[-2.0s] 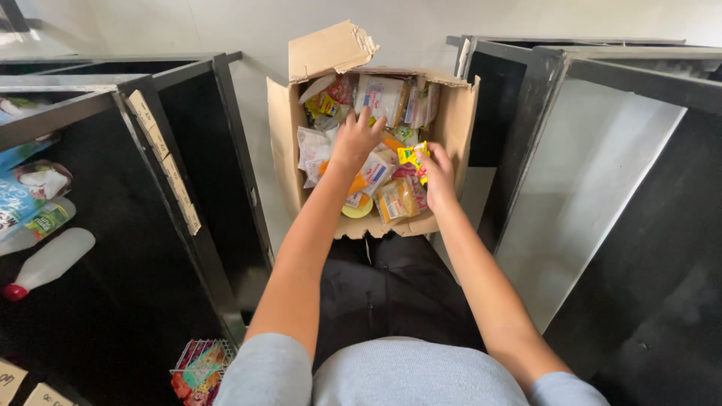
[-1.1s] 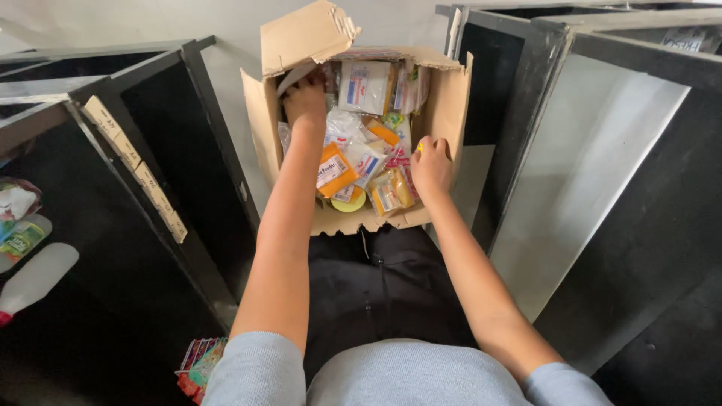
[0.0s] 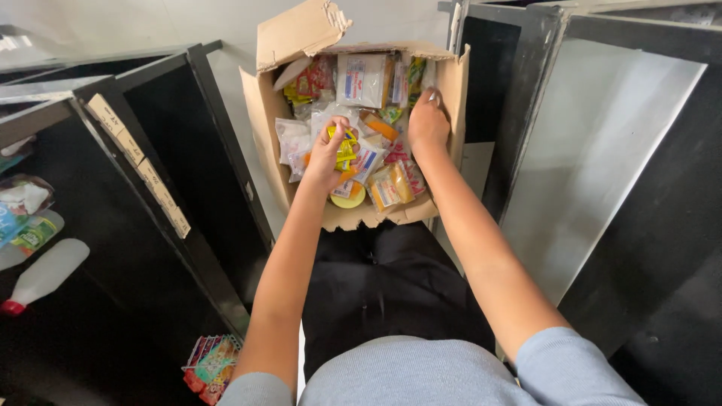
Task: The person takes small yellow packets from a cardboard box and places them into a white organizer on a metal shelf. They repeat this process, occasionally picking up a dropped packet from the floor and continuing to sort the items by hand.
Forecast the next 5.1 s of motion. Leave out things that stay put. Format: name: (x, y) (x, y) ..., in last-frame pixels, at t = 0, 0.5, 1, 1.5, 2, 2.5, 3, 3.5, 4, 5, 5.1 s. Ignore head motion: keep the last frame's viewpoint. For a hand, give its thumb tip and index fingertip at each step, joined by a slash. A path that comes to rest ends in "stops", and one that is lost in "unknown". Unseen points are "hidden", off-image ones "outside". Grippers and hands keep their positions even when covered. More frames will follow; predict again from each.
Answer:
bunch of yellow Knorr packets: hidden hidden hidden hidden hidden (409, 154) (383, 253) (413, 294) (391, 287) (383, 243) (383, 239)
bunch of yellow Maggi packets: (344, 148) (350, 159) (351, 164) (352, 163) (351, 159) (348, 171) (331, 229) (327, 206) (369, 187) (352, 162) (351, 162)
left hand: (339, 124)/(344, 126) (349, 135)/(352, 139) (351, 137)/(355, 140) (355, 140)/(358, 144) (354, 137)/(357, 141) (364, 158)/(355, 159) (352, 224)/(346, 214) (335, 212)/(329, 201) (366, 197)/(382, 191) (363, 182)/(370, 169) (361, 181)/(369, 166)
right hand: (424, 107)/(430, 90) (423, 87)/(422, 65) (422, 111)/(422, 109) (418, 81)/(435, 52) (423, 71)/(427, 54) (405, 160)/(409, 152) (385, 256)/(390, 252) (408, 297)/(413, 296) (388, 289)/(394, 287) (379, 247)/(384, 245) (378, 242)/(383, 239)

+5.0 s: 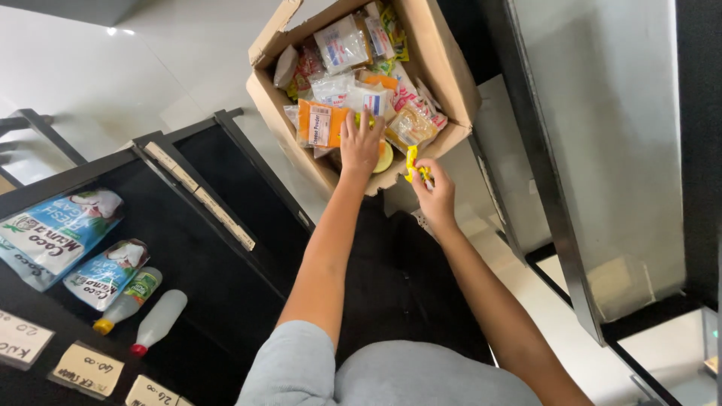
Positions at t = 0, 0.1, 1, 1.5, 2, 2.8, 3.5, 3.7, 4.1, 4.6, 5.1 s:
bunch of yellow Knorr packets: (416, 166) (415, 163) (436, 192) (618, 343) outside outside outside outside outside outside outside
yellow Knorr packet: hidden hidden hidden (586, 301) outside outside outside outside outside hidden hidden
left hand: (382, 134)/(382, 118) (379, 134)/(379, 115) (411, 165)/(418, 159) (562, 282)/(567, 255) (680, 394)/(671, 389) outside outside outside outside outside outside
right hand: (414, 171)/(418, 166) (412, 168)/(416, 164) (444, 189)/(445, 182) (619, 338)/(631, 315) outside/(648, 400) outside outside outside outside outside outside

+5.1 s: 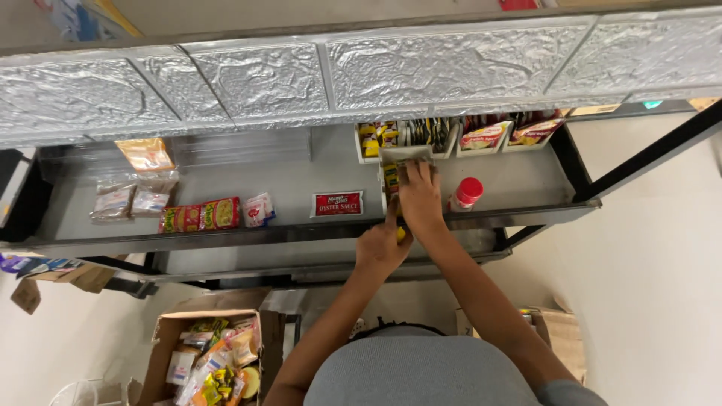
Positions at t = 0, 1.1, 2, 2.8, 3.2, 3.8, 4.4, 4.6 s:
bunch of yellow Knorr packets: (399, 233) (381, 236) (385, 226) (382, 220) (390, 218) (405, 176) hidden hidden
left hand: (409, 235)/(391, 193) (389, 236)/(382, 226) (386, 219)/(385, 214) (382, 222)/(384, 214) (384, 224)/(380, 220) (417, 191)/(409, 172) (417, 202)/(415, 189) (405, 233)/(407, 217)
right hand: (404, 188)/(403, 169) (425, 224)/(418, 210) (419, 232)/(414, 206) (395, 183)/(393, 175) (408, 207)/(408, 197) (443, 218)/(447, 201) (428, 229)/(430, 205) (423, 244)/(419, 227)

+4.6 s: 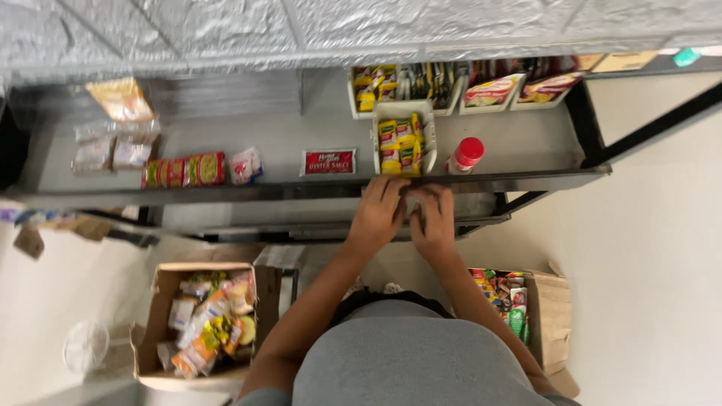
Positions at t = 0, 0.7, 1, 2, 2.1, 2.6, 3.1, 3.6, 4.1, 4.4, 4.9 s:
bunch of yellow Maggi packets: (217, 332) (217, 332) (217, 332) (217, 332) (217, 332) (217, 332) (217, 332) (216, 318) (218, 315) (219, 313) (220, 309)
left hand: (401, 197)/(403, 180) (291, 331)/(278, 324) (267, 321)/(260, 311) (331, 287)/(333, 271) (313, 289)/(313, 273) (204, 349)/(196, 341) (212, 373)/(202, 371) (223, 322)/(206, 307) (228, 323)/(222, 306) (224, 318)/(219, 307) (211, 305)/(207, 305)
right hand: (419, 210)/(415, 191) (313, 305)/(308, 304) (295, 307)/(288, 305) (365, 283)/(361, 275) (352, 278)/(347, 271) (237, 304)/(233, 305) (214, 312)/(206, 311) (214, 319)/(207, 319) (219, 316)/(214, 316) (223, 314)/(217, 314) (224, 308)/(220, 303)

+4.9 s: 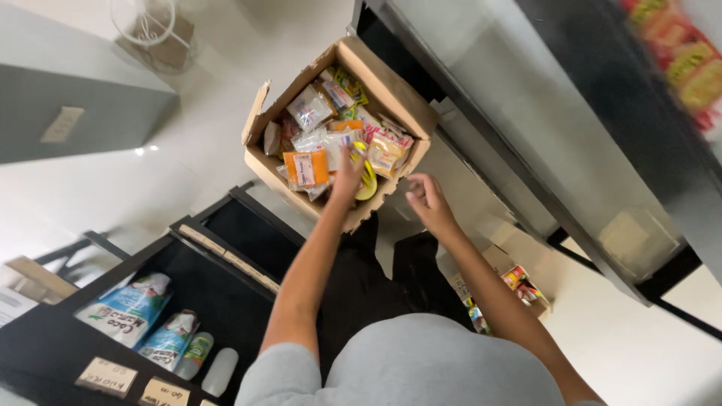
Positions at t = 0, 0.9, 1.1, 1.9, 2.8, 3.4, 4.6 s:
bunch of yellow Maggi packets: (358, 155) (603, 269) (636, 288) outside (701, 311) outside hidden
yellow Maggi packet: hidden (646, 315) (721, 324) outside hidden hidden hidden
left hand: (366, 153)/(355, 144) (604, 248)/(611, 258) (679, 292)/(674, 290) outside outside outside outside
right hand: (410, 196)/(407, 184) (627, 313)/(648, 315) outside outside outside outside outside

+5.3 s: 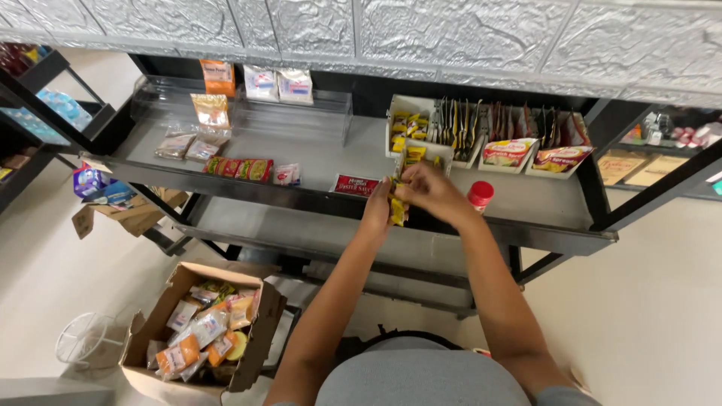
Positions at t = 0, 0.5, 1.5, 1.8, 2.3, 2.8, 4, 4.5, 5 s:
bunch of yellow Maggi packets: (397, 206) (402, 214) (404, 219) (399, 211) (397, 216) (399, 215) (408, 207) (420, 198) (413, 201)
yellow Maggi packet: (402, 180) (441, 151) (427, 150) stops
left hand: (385, 178)/(401, 187) (414, 191)/(412, 192) (410, 191)/(415, 193) (384, 176)/(414, 187) (386, 185)/(406, 194) (389, 184)/(409, 194) (394, 186)/(408, 184) (432, 203)/(423, 202) (422, 210)/(416, 199)
right hand: (404, 186)/(407, 176) (439, 155)/(439, 146) (429, 144)/(429, 141) (428, 154)/(429, 149) (422, 169)/(430, 161) (431, 144)/(430, 139) (408, 201)/(411, 189) (440, 187)/(434, 180) (428, 208)/(432, 197)

